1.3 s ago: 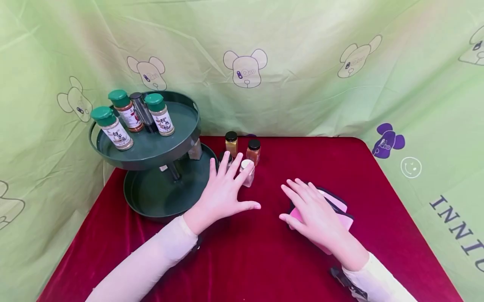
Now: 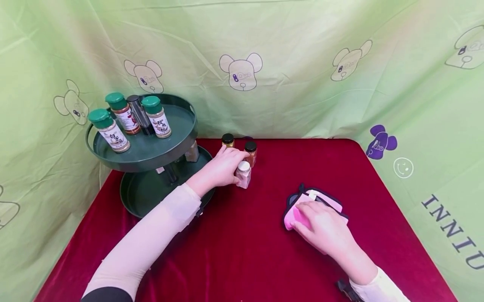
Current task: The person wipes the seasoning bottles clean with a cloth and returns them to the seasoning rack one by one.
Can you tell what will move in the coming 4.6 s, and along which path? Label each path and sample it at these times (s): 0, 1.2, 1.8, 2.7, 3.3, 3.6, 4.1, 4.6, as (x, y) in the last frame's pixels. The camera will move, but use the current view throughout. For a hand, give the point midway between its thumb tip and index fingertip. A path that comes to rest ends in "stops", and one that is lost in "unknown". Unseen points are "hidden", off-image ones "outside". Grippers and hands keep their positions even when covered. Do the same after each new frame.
white-capped glass seasoning bottle: (244, 174) (244, 175) (246, 177) (249, 181) (250, 202) (252, 207) stops
pink cloth with dark trim: (315, 211) (316, 211) (315, 210) (316, 203) (311, 197) (298, 193) (280, 191) (269, 192)
left hand: (250, 170) (250, 174) (253, 174) (257, 181) (259, 199) (261, 205) (261, 207) (263, 211)
right hand: (301, 217) (309, 223) (314, 218) (331, 201) (330, 189) (318, 182) (299, 180) (284, 184)

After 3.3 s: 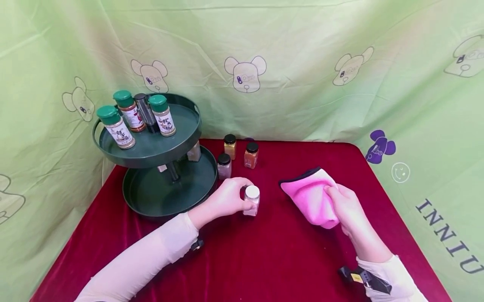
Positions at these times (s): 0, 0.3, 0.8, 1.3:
pink cloth with dark trim: (312, 197) (299, 192) (282, 191) (271, 190)
left hand: (260, 199) (262, 205) (262, 206) (263, 210)
right hand: (330, 191) (318, 184) (300, 181) (285, 184)

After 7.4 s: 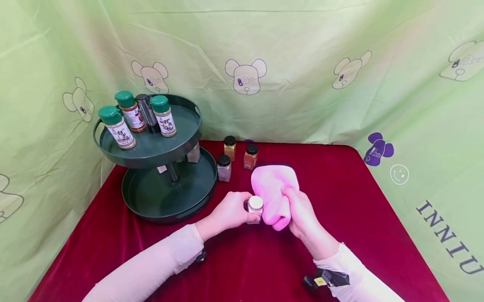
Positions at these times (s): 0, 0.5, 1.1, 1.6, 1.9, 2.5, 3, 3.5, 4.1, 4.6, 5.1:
pink cloth with dark trim: (274, 195) (271, 200) (271, 205) (277, 193) (280, 190) (282, 190) (269, 193) (270, 195) (269, 197) (267, 202) (276, 194)
right hand: (283, 191) (280, 194) (280, 198) (290, 186) (293, 184) (295, 184) (280, 194) (279, 193) (279, 193) (276, 199) (289, 188)

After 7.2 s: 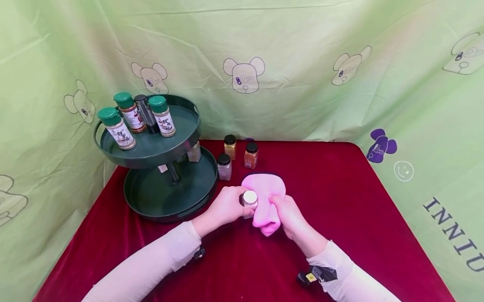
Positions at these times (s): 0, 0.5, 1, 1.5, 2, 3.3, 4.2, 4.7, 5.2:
pink cloth with dark trim: (265, 200) (265, 199) (269, 188) (271, 194) (283, 187) (282, 191) (268, 198) (268, 199) (270, 189)
right hand: (273, 198) (274, 195) (281, 185) (282, 191) (297, 182) (294, 186) (278, 195) (278, 195) (280, 187)

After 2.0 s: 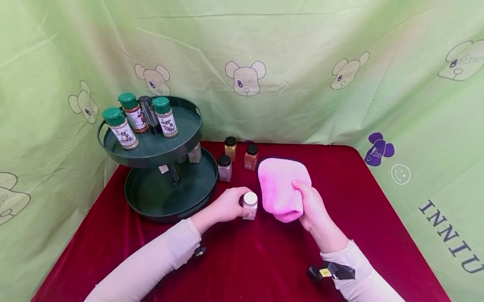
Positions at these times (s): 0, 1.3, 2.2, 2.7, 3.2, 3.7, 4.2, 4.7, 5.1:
white-capped glass seasoning bottle: (250, 206) (251, 202) (251, 202) (251, 202) (251, 202) (251, 201) (249, 200) (250, 185) (251, 181)
pink cloth with dark trim: (283, 188) (282, 192) (268, 199) (268, 200) (270, 190) (270, 189) (279, 186) (278, 186) (274, 184)
left hand: (257, 207) (258, 206) (259, 207) (259, 207) (259, 207) (259, 206) (257, 201) (257, 185) (257, 182)
right hand: (297, 183) (294, 187) (277, 195) (278, 195) (280, 188) (280, 187) (290, 184) (287, 185) (285, 182)

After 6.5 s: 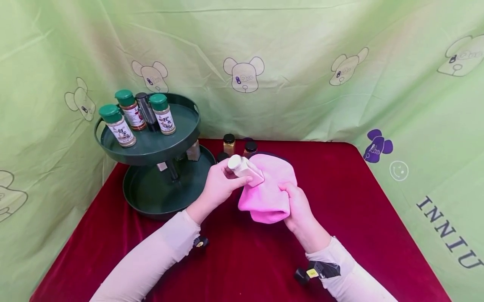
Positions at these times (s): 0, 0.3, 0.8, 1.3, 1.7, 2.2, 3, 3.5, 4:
white-capped glass seasoning bottle: (247, 171) (253, 177) (250, 173) (231, 181) (204, 174) (172, 176) (151, 176) stops
pink cloth with dark trim: (268, 188) (276, 180) (269, 190) (271, 186) (273, 187) (277, 188) (281, 188) stops
left hand: (252, 170) (258, 176) (256, 173) (238, 177) (210, 173) (176, 170) (153, 168) stops
right hand: (281, 185) (287, 179) (281, 185) (287, 183) (289, 184) (290, 187) (294, 187) stops

